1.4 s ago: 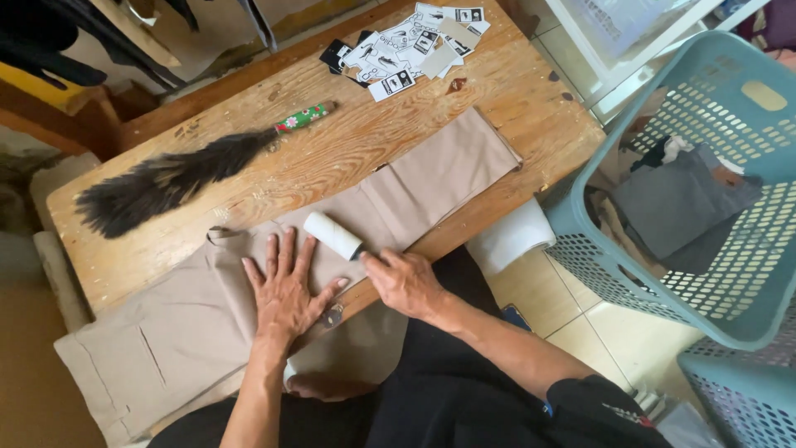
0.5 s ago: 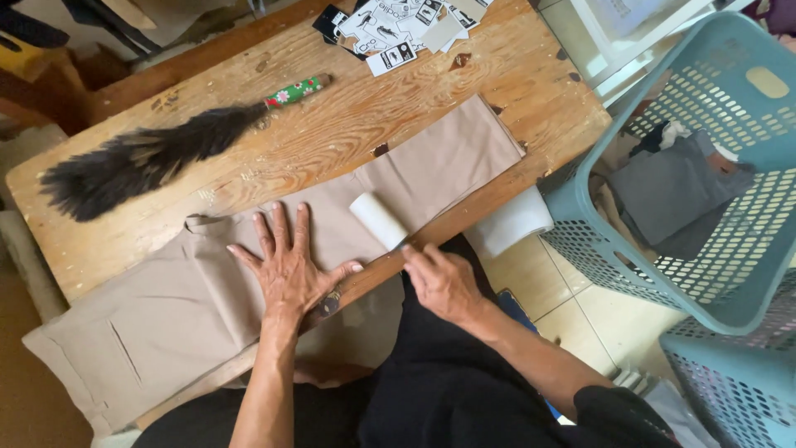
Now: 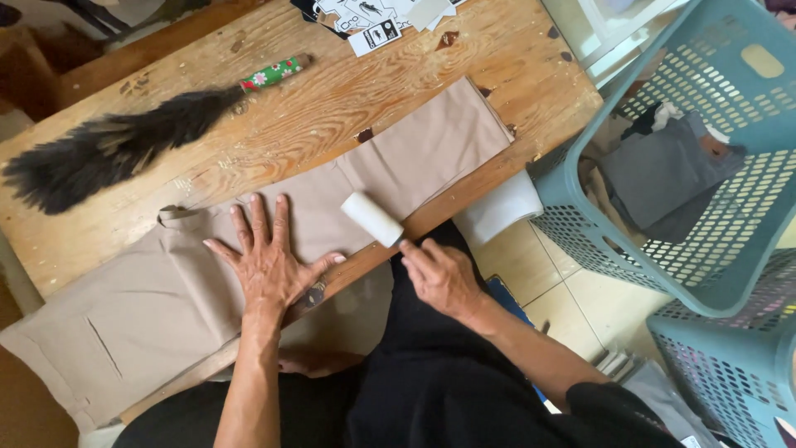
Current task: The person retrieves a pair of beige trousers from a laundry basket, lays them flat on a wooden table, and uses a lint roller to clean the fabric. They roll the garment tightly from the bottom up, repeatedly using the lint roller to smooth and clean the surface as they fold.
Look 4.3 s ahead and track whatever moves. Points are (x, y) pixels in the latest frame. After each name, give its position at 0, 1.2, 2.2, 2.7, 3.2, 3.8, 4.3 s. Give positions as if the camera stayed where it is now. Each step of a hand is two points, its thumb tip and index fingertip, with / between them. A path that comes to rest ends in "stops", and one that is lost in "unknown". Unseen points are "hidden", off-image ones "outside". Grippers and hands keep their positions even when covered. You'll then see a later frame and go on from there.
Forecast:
white lint roller with grey handle: (383, 229) (404, 189) (351, 203) (401, 144) (436, 130) (514, 120) (492, 97)
left hand: (344, 255)/(286, 198) (369, 248)/(322, 188) (368, 249)/(301, 188) (370, 249)/(304, 191) (369, 249)/(305, 191) (371, 249)/(308, 192) (370, 251)/(327, 195)
right hand: (409, 259)/(405, 247) (425, 217)/(424, 214) (389, 222)/(380, 219) (427, 179)/(422, 172) (447, 172)/(447, 164) (504, 154)/(517, 148) (481, 151)/(492, 149)

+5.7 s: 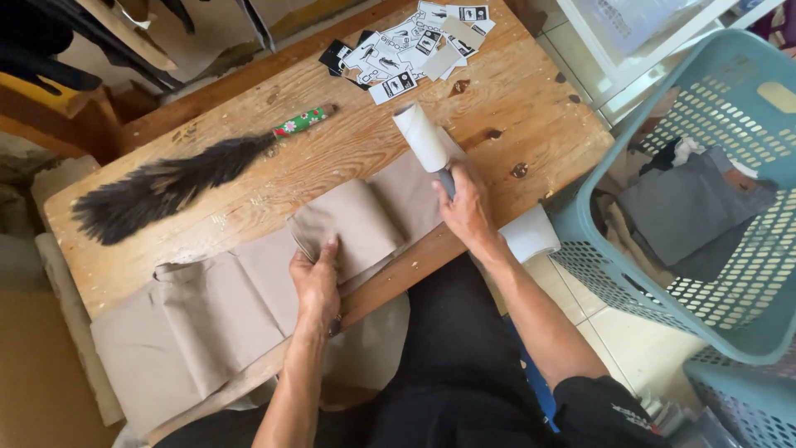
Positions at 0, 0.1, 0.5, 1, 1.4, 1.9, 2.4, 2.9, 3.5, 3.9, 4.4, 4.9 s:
white lint roller with grey handle: (429, 152) (435, 149) (429, 154) (374, 212) (398, 186) (359, 249) (366, 257) (459, 201) (432, 222) (410, 206) (471, 143) (412, 208)
beige trousers: (267, 284) (264, 282) (277, 266) (276, 284) (261, 289) stops
left hand: (333, 239)/(326, 231) (324, 242)/(314, 234) (255, 293)/(169, 263) (336, 270)/(290, 230) (327, 279)/(280, 238) stops
right hand: (435, 180)/(444, 172) (437, 183)/(447, 171) (432, 181)/(447, 177) (389, 243)/(393, 224) (415, 218)/(409, 209) (385, 270)/(380, 263) (396, 280)/(392, 273) (464, 240)/(463, 230) (456, 248)/(454, 241) (429, 237)/(425, 230) (468, 172)/(470, 167) (428, 237)/(429, 232)

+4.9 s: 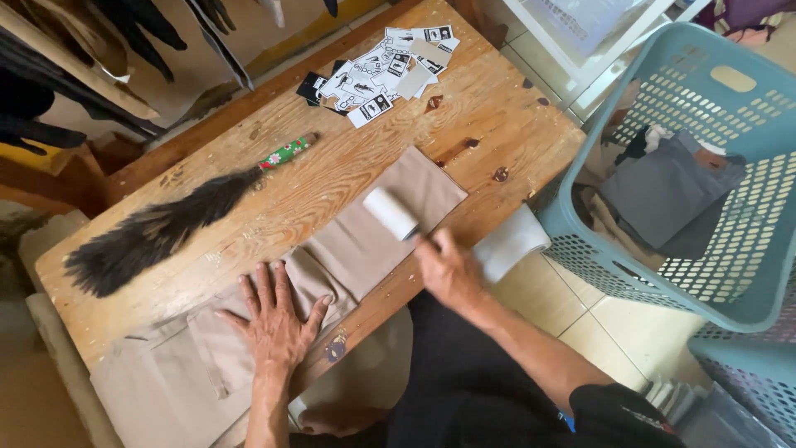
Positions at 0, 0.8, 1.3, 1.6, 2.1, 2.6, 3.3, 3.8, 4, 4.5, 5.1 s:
white lint roller with grey handle: (400, 223) (377, 194) (428, 147) (416, 152) (417, 153) (420, 154) (336, 244) (344, 277) (404, 207) (395, 231) (442, 220)
beige trousers: (264, 314) (283, 292) (307, 267) (309, 267) (303, 282) (293, 293) (287, 293) stops
left hand: (325, 298)/(277, 264) (356, 263)/(308, 232) (396, 219)/(353, 194) (388, 210)/(357, 190) (249, 341)/(202, 318) (276, 304)/(230, 272) (318, 315)/(272, 275) stops
right hand: (420, 248)/(420, 243) (395, 222)/(403, 203) (437, 178)/(450, 163) (426, 186)/(438, 171) (427, 186)/(438, 170) (429, 186)/(441, 171) (360, 269)/(353, 260) (372, 290)/(369, 285) (418, 238)/(415, 232) (414, 261)/(409, 257) (453, 254)/(450, 244)

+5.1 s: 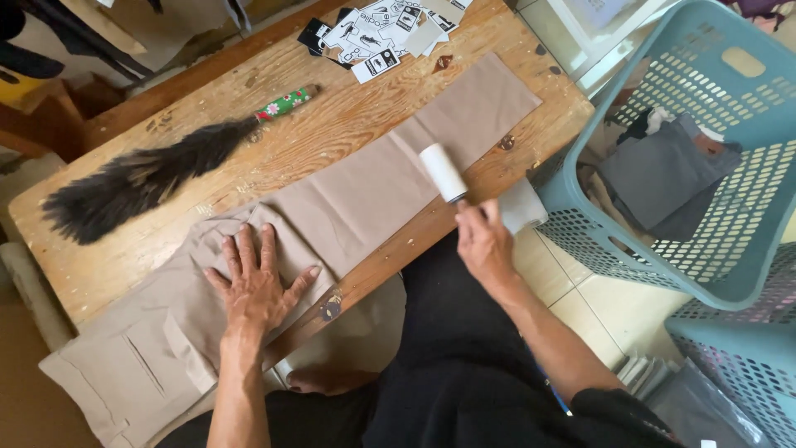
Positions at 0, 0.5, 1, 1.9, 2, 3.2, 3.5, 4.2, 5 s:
white lint roller with grey handle: (449, 184) (382, 207) (319, 220) (374, 158) (401, 138) (450, 102) (450, 102) (306, 192) (360, 190)
beige trousers: (284, 249) (284, 249) (284, 249) (302, 235) (328, 217) (350, 201) (349, 198) (340, 197) (333, 209)
left hand: (319, 268)/(269, 227) (320, 268)/(270, 226) (318, 268)/(270, 226) (339, 245)/(289, 209) (365, 228)/(317, 191) (405, 185)/(386, 184) (323, 218)/(310, 224) (264, 261)/(253, 255) (263, 269)/(255, 270)
right hand: (458, 219)/(456, 209) (405, 234)/(402, 229) (354, 240)/(348, 237) (392, 186)/(402, 172) (414, 167)/(424, 153) (453, 136)/(469, 123) (453, 135)/(468, 126) (333, 218)/(333, 206) (388, 219)/(384, 216)

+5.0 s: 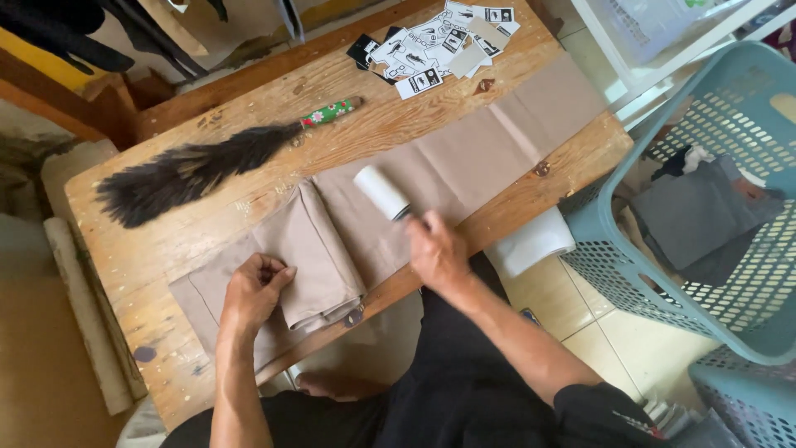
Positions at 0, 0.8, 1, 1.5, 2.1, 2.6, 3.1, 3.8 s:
white lint roller with grey handle: (392, 203) (480, 177) (380, 266) (391, 265) (407, 239) (440, 171) (505, 130) (486, 125)
right hand: (417, 234)/(413, 231) (484, 213)/(483, 213) (405, 285)/(403, 281) (418, 287)/(416, 279) (439, 257)/(437, 252) (455, 208)/(454, 205) (497, 161)/(498, 157) (483, 159)/(484, 154)

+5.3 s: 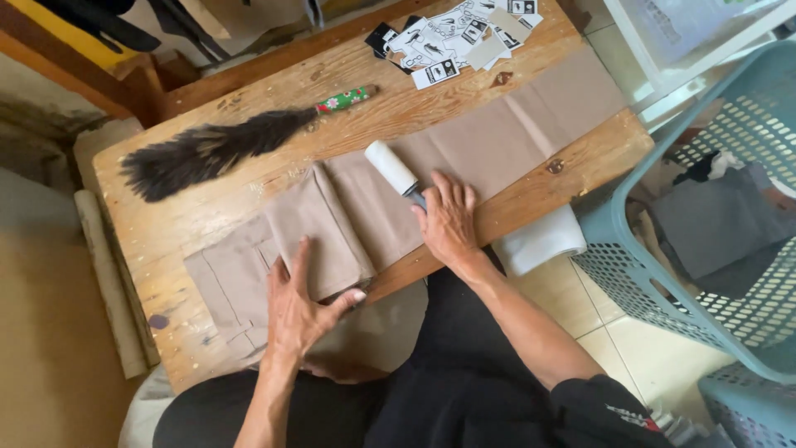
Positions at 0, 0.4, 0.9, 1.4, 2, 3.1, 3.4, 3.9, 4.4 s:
white lint roller with grey handle: (400, 179) (428, 166) (433, 163) (408, 169) (356, 218) (368, 277) (433, 236) (438, 176) (401, 162)
beige trousers: (379, 207) (384, 203) (378, 201) (378, 198) (359, 198) (360, 206) (358, 204) (378, 185) (376, 181)
left hand: (361, 295)/(306, 240) (337, 279)/(337, 262) (177, 195)/(156, 189) (318, 273)/(291, 274) (259, 238)/(263, 240) (285, 251)/(257, 234) (287, 252)/(254, 234) (316, 227)/(283, 212) (319, 239)/(283, 232)
right hand: (415, 208)/(428, 198) (436, 198)/(450, 187) (440, 196)/(455, 183) (423, 198)/(428, 187) (382, 230)/(380, 223) (396, 293)/(395, 285) (439, 272)/(441, 263) (449, 210)/(454, 203) (410, 193)/(417, 188)

